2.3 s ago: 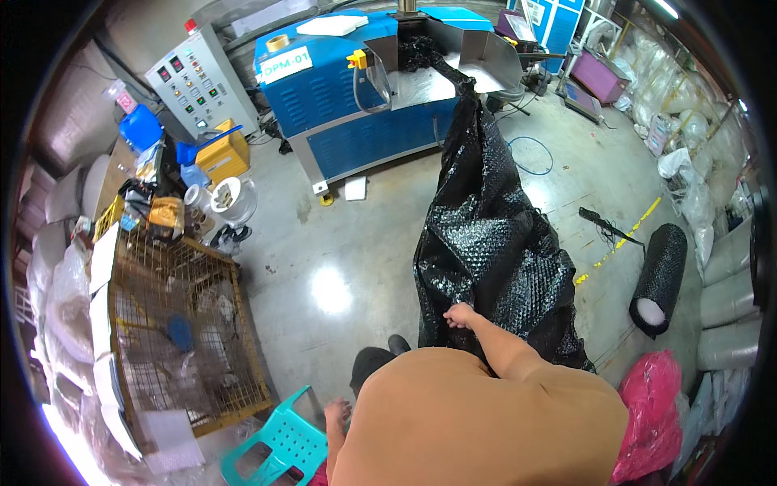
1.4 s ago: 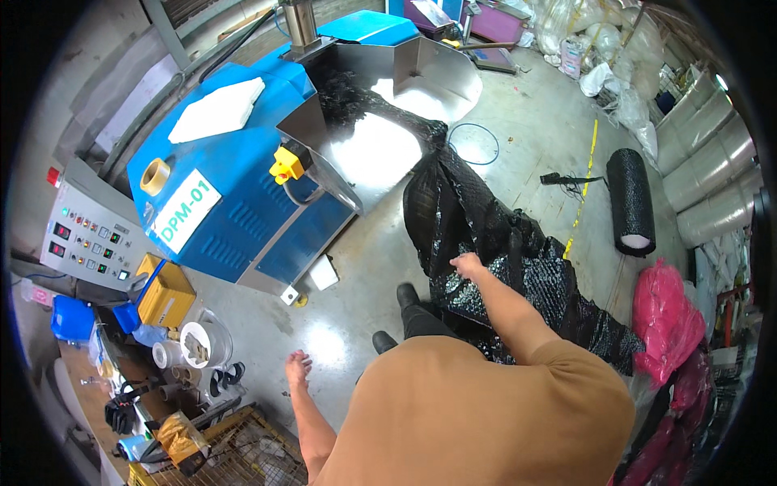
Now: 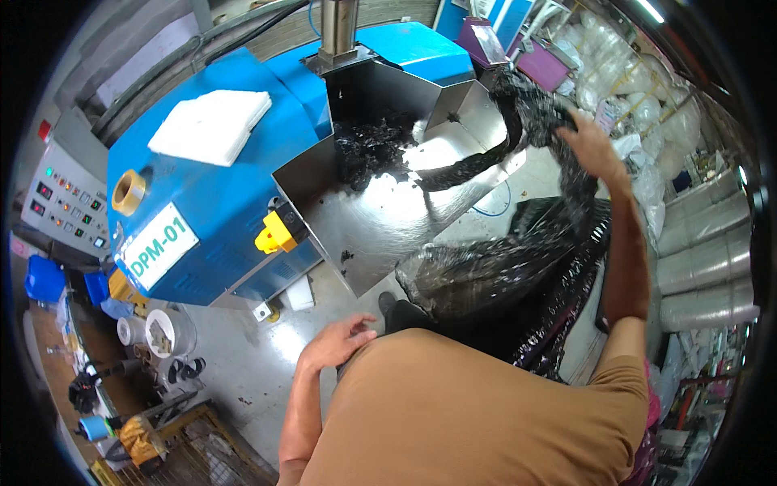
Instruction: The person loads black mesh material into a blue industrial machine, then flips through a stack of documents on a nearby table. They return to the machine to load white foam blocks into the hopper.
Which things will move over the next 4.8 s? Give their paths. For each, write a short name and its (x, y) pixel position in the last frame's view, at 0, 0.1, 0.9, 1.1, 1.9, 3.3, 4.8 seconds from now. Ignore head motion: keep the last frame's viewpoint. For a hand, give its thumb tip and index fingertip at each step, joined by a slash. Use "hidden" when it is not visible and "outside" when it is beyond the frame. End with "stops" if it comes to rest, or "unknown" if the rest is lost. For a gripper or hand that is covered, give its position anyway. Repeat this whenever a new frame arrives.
black plastic mesh sheet: (522, 249) (520, 245) (461, 86) (430, 97) (423, 160) (412, 171) (395, 190)
left hand: (373, 335)/(373, 321) (375, 331)/(374, 315) (419, 89)/(364, 73) (448, 80)/(402, 58) (421, 103)/(413, 100) (347, 222)/(324, 215) (403, 159)/(387, 148)
right hand: (562, 143)/(567, 131) (554, 117)/(559, 99) outside (403, 3)/outside (447, 131)/(440, 123) (426, 120)/(420, 110) (361, 104)/(351, 98)

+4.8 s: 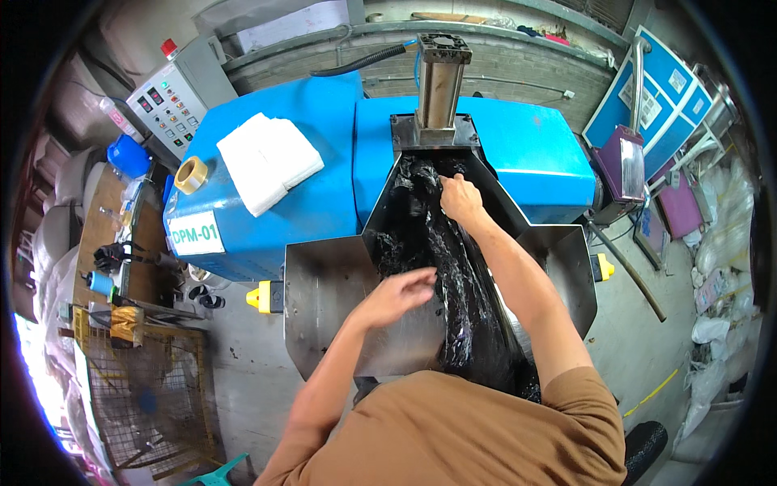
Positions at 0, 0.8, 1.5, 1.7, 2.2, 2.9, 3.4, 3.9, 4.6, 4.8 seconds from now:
black plastic mesh sheet: (461, 279) (463, 296) (461, 299) (463, 300) (460, 299) (465, 306) (480, 332) (477, 339) (449, 301) (454, 283)
left hand: (429, 293)/(429, 266) (278, 359)/(273, 346) (311, 349)/(271, 336) (322, 345)/(271, 335) (323, 346)/(272, 335) (322, 345)/(275, 332) (320, 348)/(281, 330) (315, 350)/(279, 329) (329, 349)/(295, 322) (329, 348)/(297, 323)
right hand: (447, 191)/(441, 178) (429, 205)/(411, 185) (430, 202)/(425, 197) (432, 202)/(426, 196) (436, 207)/(428, 195) (451, 220)/(453, 195) (485, 383)/(531, 356) (486, 377)/(493, 373) (469, 139)/(496, 113) (459, 138)/(478, 118)

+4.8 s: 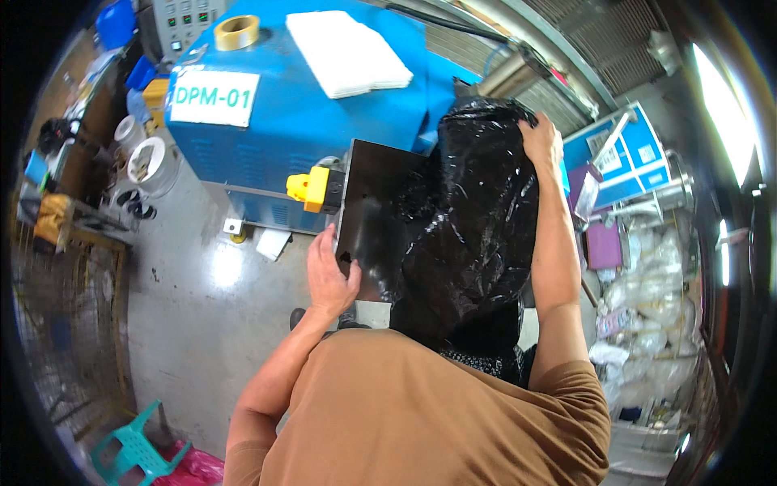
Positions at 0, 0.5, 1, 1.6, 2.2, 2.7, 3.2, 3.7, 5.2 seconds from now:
black plastic mesh sheet: (471, 225) (460, 230) (456, 242) (460, 239) (434, 250) (445, 265) (447, 282) (452, 304) (497, 296)
left hand: (351, 261)/(329, 225) (347, 260)/(324, 227) (341, 260)/(318, 229) (328, 263)/(302, 234) (321, 267)/(290, 242) (323, 257)/(290, 231) (320, 255)/(280, 227) (305, 248)/(265, 219) (337, 257)/(327, 224)
right hand: (521, 121)/(534, 115) (502, 129)/(515, 126) (490, 162)/(513, 147) (447, 237)/(486, 217) (425, 214)/(458, 199) (462, 231)/(488, 221) (527, 346)/(522, 339) (438, 324)/(475, 332) (571, 239)/(579, 225)

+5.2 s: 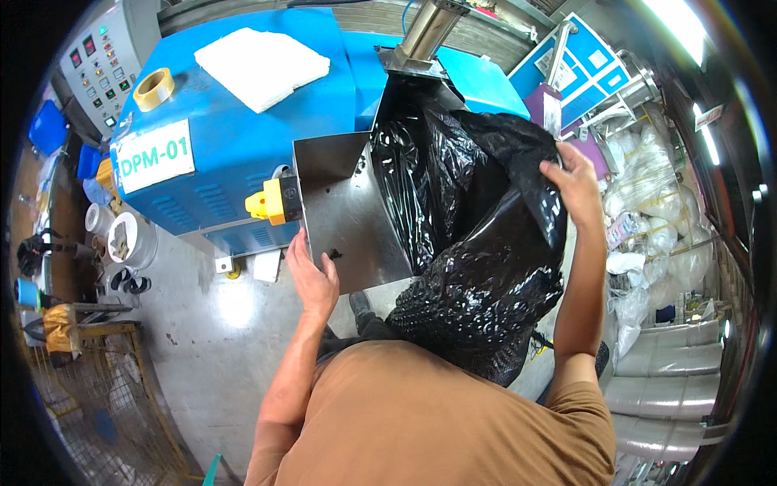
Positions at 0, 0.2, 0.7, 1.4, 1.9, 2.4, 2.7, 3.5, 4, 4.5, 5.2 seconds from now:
black plastic mesh sheet: (486, 243) (472, 246) (455, 245) (445, 246) (448, 228) (450, 225) (476, 227) (450, 206) (433, 220) (399, 216) (416, 211)
white foam block stack: (261, 67) (261, 67) (261, 67) (261, 67) (261, 67) (261, 67) (261, 67) (261, 67) (261, 67) (254, 64) (459, 78)
left hand: (322, 257)/(300, 230) (322, 257)/(300, 230) (320, 258)/(298, 232) (388, 261)/(372, 221) (443, 231)/(426, 178) (425, 209)/(388, 182) (431, 193)/(395, 179) (405, 182)/(397, 175) (399, 288)/(381, 233) (385, 272)/(363, 235) (382, 265)/(363, 229)
right hand: (543, 163)/(546, 146) (511, 217)/(514, 200) (403, 297)/(424, 266) (475, 282)/(491, 272) (453, 281)/(476, 267) (489, 273)/(485, 276) (523, 260)/(519, 263) (494, 207)/(495, 206) (467, 199)/(500, 166) (293, 80)/(281, 59) (471, 72)/(467, 58)

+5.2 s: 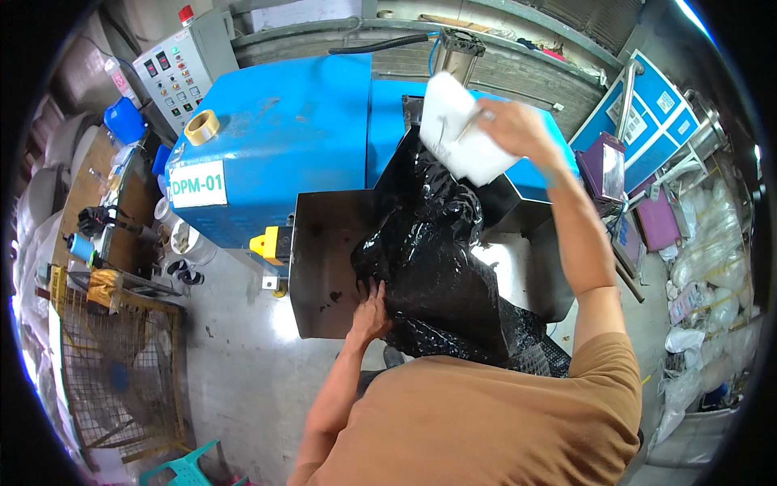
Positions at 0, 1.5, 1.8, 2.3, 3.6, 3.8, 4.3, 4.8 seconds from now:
black plastic mesh sheet: (435, 273) (417, 260) (417, 260) (417, 260) hidden hidden hidden hidden
white foam block stack: (464, 131) (364, 78) (304, 113) (304, 113) (304, 113) (304, 113) hidden hidden
left hand: (393, 321)/(381, 282) (378, 360)/(356, 327) (312, 416)/(298, 394) (229, 431)/(214, 419) (97, 424)/(99, 426) (73, 404)/(72, 401) (68, 374)/(60, 364) (65, 363)/(64, 362)
right hand: (482, 123)/(482, 106) (390, 78)/(384, 83) (335, 101)/(343, 119) (67, 304)/(75, 260) (72, 330)/(74, 329) (64, 311)/(65, 312) (67, 310)/(69, 306) (63, 303)/(66, 301)

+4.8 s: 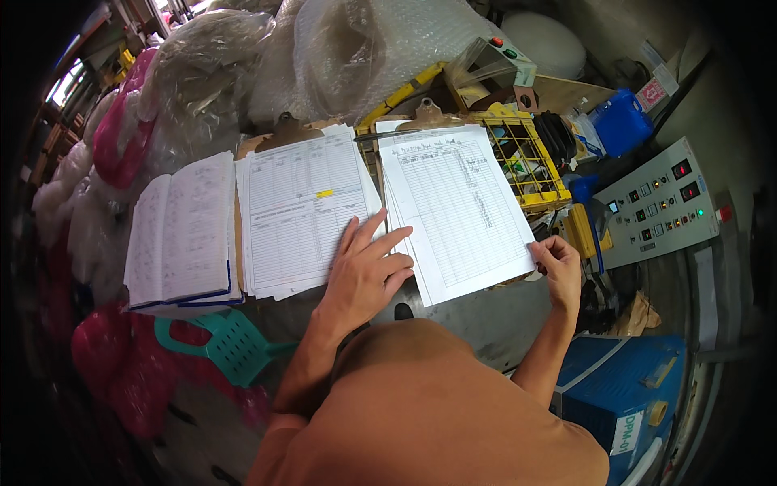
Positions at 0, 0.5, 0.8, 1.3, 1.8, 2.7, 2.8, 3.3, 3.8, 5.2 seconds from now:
handwritten form sheet: (455, 210) (456, 211) (459, 209) (445, 220) (441, 218) (439, 207) (439, 207) (443, 208) (510, 181) (439, 211)
blank form sheet: hidden hidden hidden hidden hidden hidden (422, 273) (434, 274) (433, 234) (309, 265)
left hand: (404, 275)/(404, 267) (414, 285)/(418, 280) (413, 273)/(425, 266) (395, 246)/(404, 236) (373, 262)/(379, 253) (388, 268)/(401, 257) (390, 272)/(404, 261) (394, 283)/(410, 274) (375, 283)/(398, 272) (223, 329)/(216, 310)
right hand: (534, 243)/(538, 252) (530, 248)/(529, 230) (530, 253)/(526, 235) (519, 275)/(512, 251) (532, 261)/(539, 242) (477, 286)/(476, 272) (469, 295)/(469, 273) (479, 271)/(475, 260) (569, 234)/(572, 216) (451, 300)/(447, 264)

